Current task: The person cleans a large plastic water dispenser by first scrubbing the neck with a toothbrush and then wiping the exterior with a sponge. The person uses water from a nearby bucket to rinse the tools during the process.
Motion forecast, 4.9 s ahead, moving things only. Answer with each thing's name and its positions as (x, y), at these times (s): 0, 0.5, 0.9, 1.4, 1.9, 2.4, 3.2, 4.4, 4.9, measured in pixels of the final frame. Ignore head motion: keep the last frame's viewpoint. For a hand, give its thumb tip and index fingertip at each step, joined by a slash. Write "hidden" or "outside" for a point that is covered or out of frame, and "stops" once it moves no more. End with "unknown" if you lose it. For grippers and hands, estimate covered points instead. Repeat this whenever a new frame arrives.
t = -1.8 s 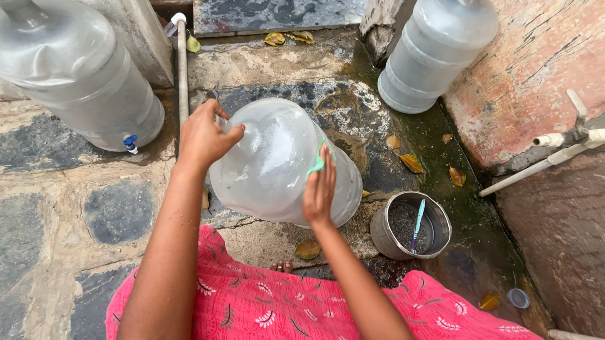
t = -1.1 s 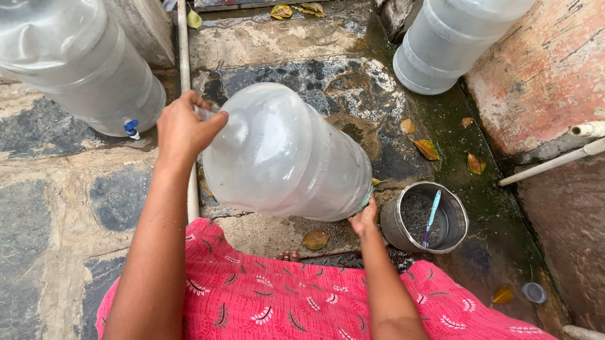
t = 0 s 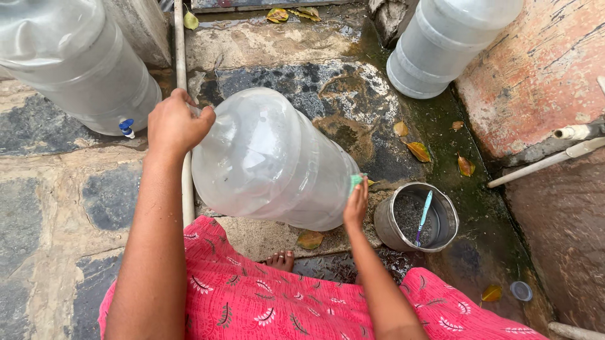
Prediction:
large clear plastic water jug: (276, 162) (278, 160) (274, 159) (284, 157) (291, 168) (309, 155) (327, 186) (328, 178) (307, 170)
green scrubbing sponge: (355, 181) (364, 189) (337, 149) (280, 184) (311, 103) (325, 106) (345, 109) (257, 155) (336, 204)
left hand: (209, 112)/(189, 106) (212, 109)/(195, 105) (218, 105)/(200, 101) (230, 97)/(205, 92) (288, 109)/(269, 94) (304, 115)/(283, 106) (347, 186)/(350, 143) (359, 170)/(351, 131) (330, 150)/(331, 116)
right hand: (358, 179)/(362, 169) (364, 181)/(351, 182) (343, 149)/(343, 137) (262, 205)/(259, 180) (309, 115)/(314, 90) (266, 204)/(256, 182) (347, 118)/(353, 105) (249, 184)/(247, 155) (329, 220)/(312, 209)

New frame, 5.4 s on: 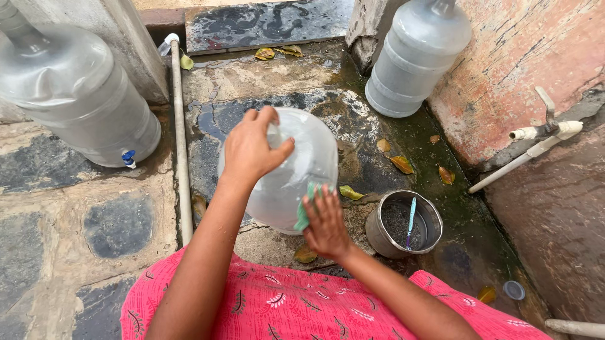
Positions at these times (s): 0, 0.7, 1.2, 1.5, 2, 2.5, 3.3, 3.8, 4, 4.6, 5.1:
large clear plastic water jug: (285, 172) (281, 169) (283, 189) (276, 174) (267, 163) (265, 163) (259, 167) (262, 161) (261, 156) (273, 150) (273, 158)
green scrubbing sponge: (306, 210) (295, 208) (337, 161) (335, 166) (337, 160) (351, 169) (392, 162) (386, 161) (339, 156) hidden hidden
left hand: (289, 142)/(276, 124) (269, 133)/(250, 126) (265, 155)/(255, 146) (249, 129)/(239, 124) (228, 122)/(221, 119) (187, 104)/(175, 104) (310, 159)/(302, 139) (306, 152)/(299, 135) (305, 146)/(299, 131) (312, 144)/(306, 129) (313, 153)/(307, 136)
right hand: (303, 220)/(310, 196) (290, 230)/(305, 195) (339, 159)/(329, 157) (341, 168)/(332, 159) (341, 171)/(336, 166) (354, 168)/(344, 176) (391, 168)/(392, 174) (391, 174)/(386, 170) (328, 188)/(333, 175) (337, 169)/(328, 177) (354, 178)/(334, 186)

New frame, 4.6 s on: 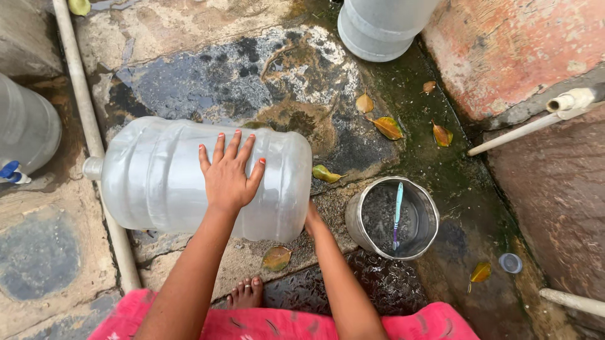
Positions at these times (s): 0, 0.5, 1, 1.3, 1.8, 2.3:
large clear plastic water jug: (203, 179) (204, 195) (201, 212) (207, 223) (223, 217) (200, 204)
green scrubbing sponge: hidden hidden (298, 275) (275, 300) stops
left hand: (261, 161)/(250, 136) (262, 178)/(251, 151) (261, 196)/(248, 164) (268, 191)/(237, 166) (84, 210)/(105, 229) (81, 78)/(78, 77)
right hand: (304, 178)/(296, 181) (327, 194)/(305, 193) (316, 204)/(305, 203) (313, 182)/(329, 170) (295, 192)/(325, 169) (293, 143)/(325, 108)

